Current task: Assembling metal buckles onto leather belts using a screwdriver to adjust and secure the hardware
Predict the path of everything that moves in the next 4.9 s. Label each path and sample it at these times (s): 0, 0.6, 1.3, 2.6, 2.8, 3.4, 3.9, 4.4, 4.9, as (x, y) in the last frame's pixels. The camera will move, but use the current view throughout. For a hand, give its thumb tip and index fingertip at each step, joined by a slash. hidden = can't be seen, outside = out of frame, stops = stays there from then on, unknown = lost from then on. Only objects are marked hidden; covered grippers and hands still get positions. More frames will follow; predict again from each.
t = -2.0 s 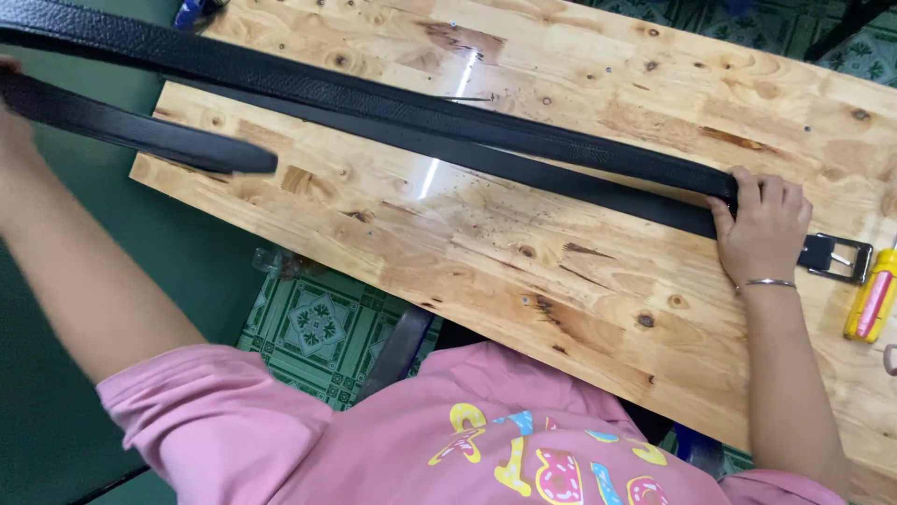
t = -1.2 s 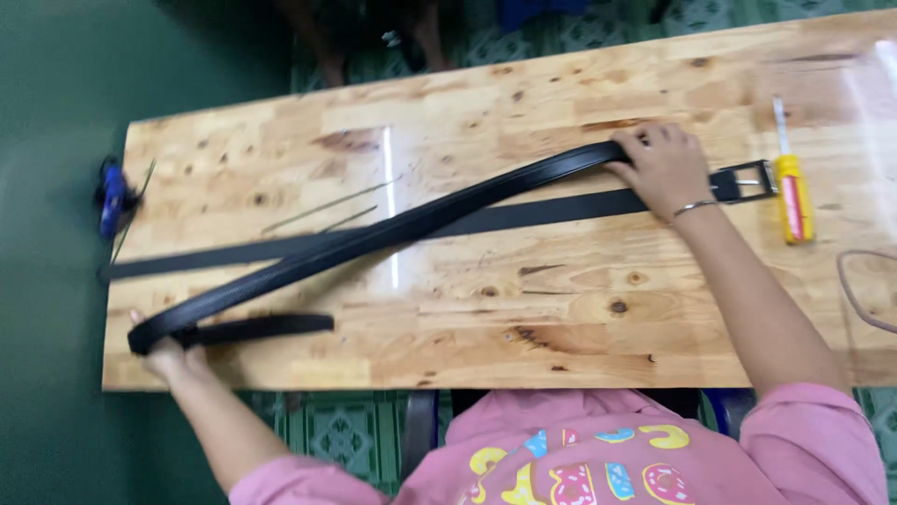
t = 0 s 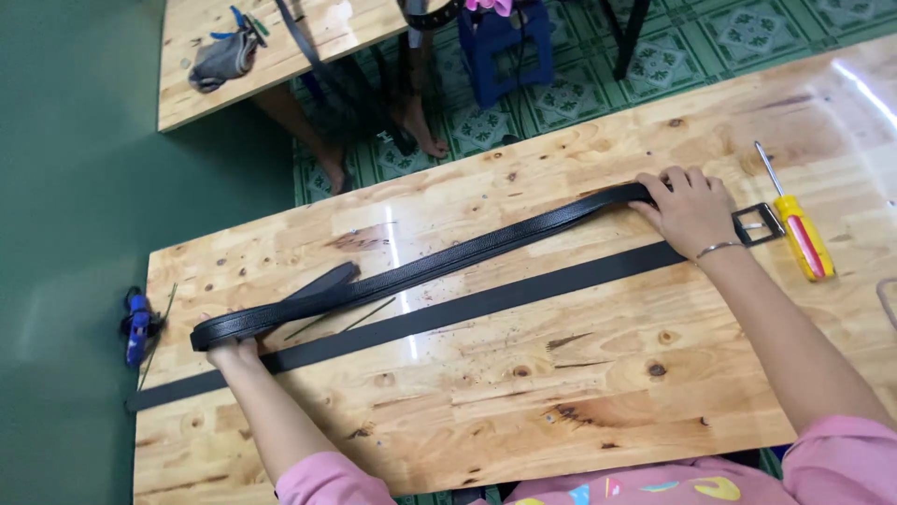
folded glossy black belts with metal buckles: (421, 269) (427, 261) (434, 258) stops
yellow and red screwdriver: (798, 227) (798, 227) hidden (862, 190) (852, 180) (884, 224) (889, 226) (859, 220) (847, 197)
left hand: (214, 318)/(207, 329) (224, 313)/(191, 314) (156, 384)/(100, 367) (543, 257)/(537, 237) stops
right hand: (633, 204)/(642, 179) (633, 221)/(636, 179) (749, 190)/(748, 175) (865, 194)/(857, 179) (851, 191)/(865, 171) outside outside (871, 220)/(883, 177) (846, 159)/(863, 156)

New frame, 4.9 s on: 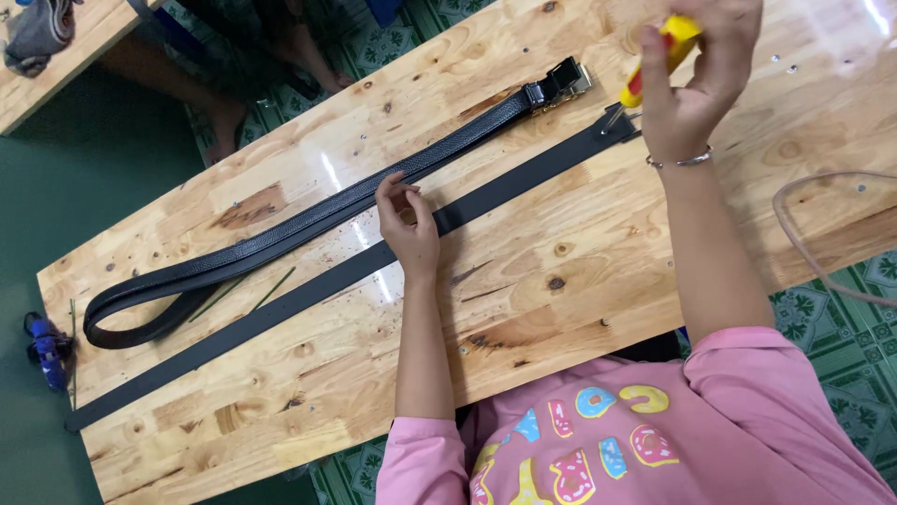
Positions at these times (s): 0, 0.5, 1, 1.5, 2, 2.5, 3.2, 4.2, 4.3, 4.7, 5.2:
yellow and red screwdriver: (652, 70) (660, 73) (669, 72) (663, 70) (648, 80) (668, 74) (677, 76) (654, 97) (646, 93) (641, 92) (654, 98)
left hand: (410, 193)/(403, 175) (409, 191)/(403, 173) (409, 192)/(404, 175) (410, 192)/(404, 174) (410, 193)/(405, 175) (422, 192)/(425, 179) (444, 197)/(451, 192) stops
right hand: (652, 23)/(668, 15) (704, 40)/(680, 31) (678, 20)/(726, 32) (711, 26)/(705, 10) (630, 50)/(673, 24) (687, 64)/(722, 16) (712, 60)/(728, 19) (627, 78)/(696, 46) (629, 89)/(694, 55) (620, 88)/(695, 61) (631, 78)/(692, 61)

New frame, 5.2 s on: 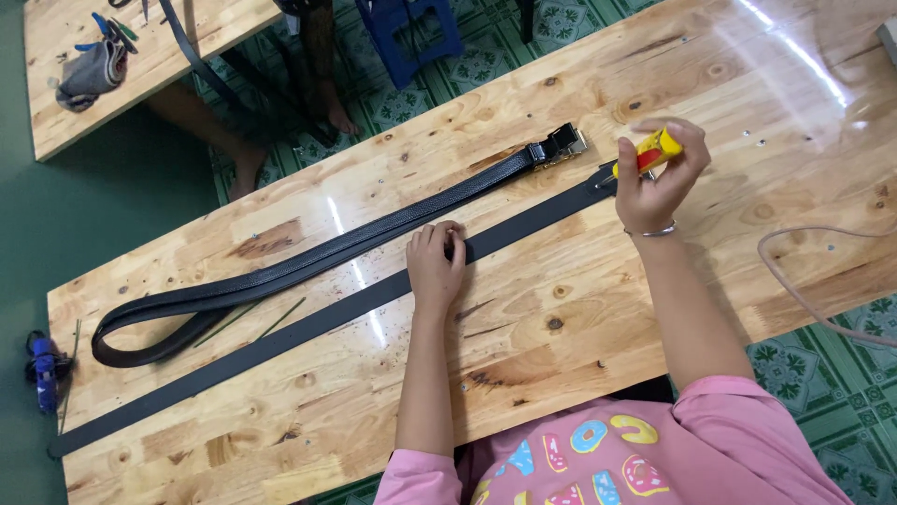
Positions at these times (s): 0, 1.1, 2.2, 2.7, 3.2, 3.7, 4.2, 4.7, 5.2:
yellow and red screwdriver: (643, 156) (652, 156) (650, 149) (646, 151) (650, 150) (649, 150) (650, 152) (651, 146) (627, 130)
left hand: (455, 236)/(459, 231) (454, 238)/(461, 234) (455, 240)/(458, 233) (455, 237)/(460, 233) (455, 237)/(460, 234) (455, 241)/(459, 234) (480, 235)/(481, 236) (593, 197)/(596, 175) (594, 194)/(601, 179)
right hand: (624, 139)/(674, 128) (637, 133)/(683, 129) (631, 129)/(683, 118) (627, 131)/(672, 124) (628, 131)/(676, 124) (632, 129)/(680, 119) (628, 136)/(676, 128) (622, 136)/(665, 112) (606, 114)/(638, 90)

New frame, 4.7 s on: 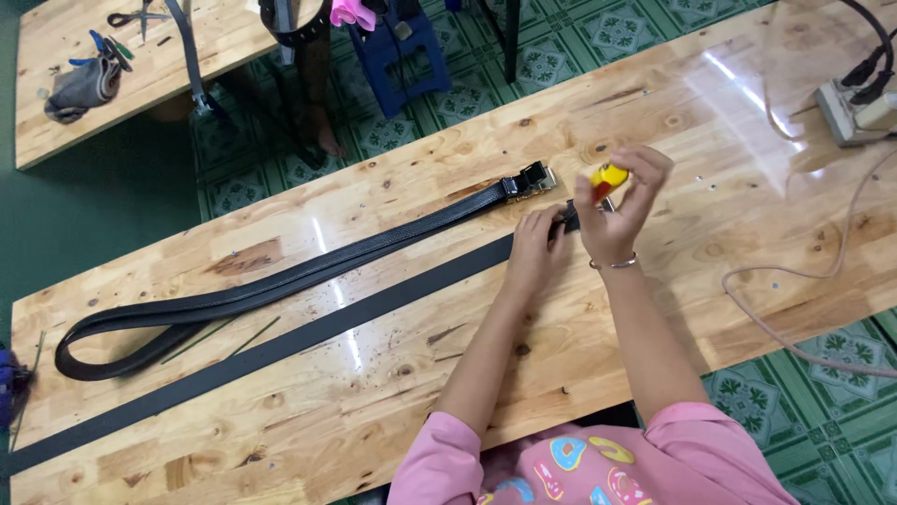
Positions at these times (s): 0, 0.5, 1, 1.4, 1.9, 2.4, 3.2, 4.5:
yellow and red screwdriver: (604, 184) (585, 168) (596, 173) (590, 175) (390, 267) (435, 219) (648, 150) (635, 156)
left hand: (561, 227)/(564, 207) (562, 224)/(568, 210) (564, 224)/(571, 208) (564, 223)/(570, 208) (561, 214)/(565, 212) (455, 243)/(454, 223) (572, 217)/(561, 211) (572, 218)/(561, 212)
right hand: (579, 174)/(616, 154) (567, 153)/(594, 134) (580, 163)/(610, 134) (578, 162)/(607, 122) (427, 311)/(403, 315) (464, 229)/(458, 218) (683, 147)/(663, 141) (678, 148)/(664, 148)

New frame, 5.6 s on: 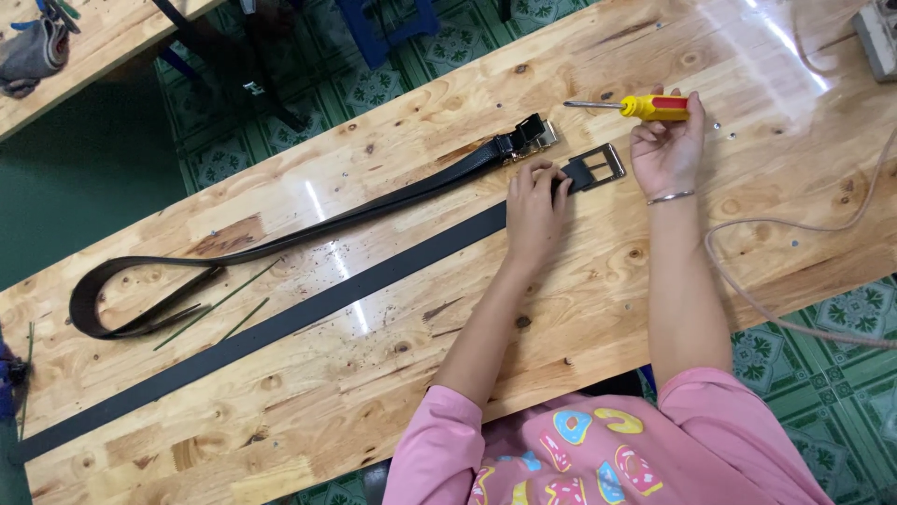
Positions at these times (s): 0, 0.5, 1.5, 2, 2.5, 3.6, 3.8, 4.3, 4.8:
yellow and red screwdriver: (642, 107) (641, 107) (639, 108) (631, 109) (623, 111) (650, 119) (673, 132) (734, 100) (672, 81)
left hand: (567, 180)/(562, 177) (567, 186)/(566, 170) (567, 182)/(570, 175) (568, 181)/(562, 179) (576, 177)/(560, 181) (530, 175)/(529, 168) (529, 180)/(530, 161) (573, 203)/(573, 169) (571, 198)/(582, 163)
right hand: (691, 95)/(675, 92) (692, 95)/(676, 93) (693, 92)/(672, 91) (687, 91)/(665, 91) (678, 91)/(657, 95) (715, 94)/(691, 94) (747, 103)/(718, 104) (809, 106)/(784, 101) (717, 83)/(714, 78)

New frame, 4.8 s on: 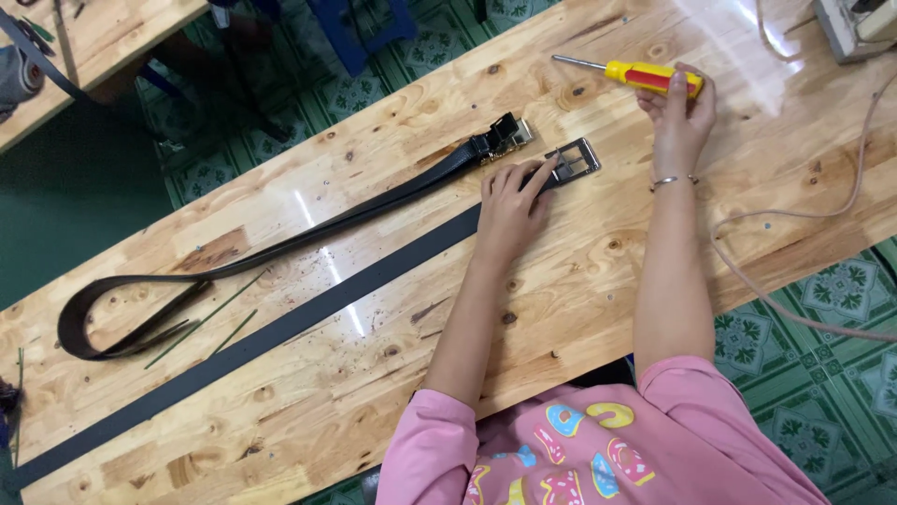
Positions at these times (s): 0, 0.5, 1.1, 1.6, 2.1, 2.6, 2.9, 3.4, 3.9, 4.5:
matte black belt with pin buckle: (315, 309) (315, 309) (315, 309) (315, 307) (314, 309) (314, 304) (317, 302) (313, 307) (304, 310) (296, 313)
yellow and red screwdriver: (636, 74) (608, 105) stops
left hand: (546, 194)/(554, 159) (551, 194)/(555, 159) (548, 193)/(556, 158) (550, 191)/(540, 165) (534, 188)/(534, 172) (538, 197)/(536, 180) (541, 205)/(539, 182) (539, 206)/(539, 186) (526, 203)/(535, 177) (530, 205)/(535, 178)
right hand: (678, 75)/(676, 70) (623, 141)/(635, 100) (557, 181)/(556, 140) (564, 167)/(563, 151) (554, 174)/(554, 164) (549, 171)/(549, 163) (524, 160)/(522, 155) (513, 166)/(514, 160) (548, 175)/(546, 166) (546, 169)/(546, 166)

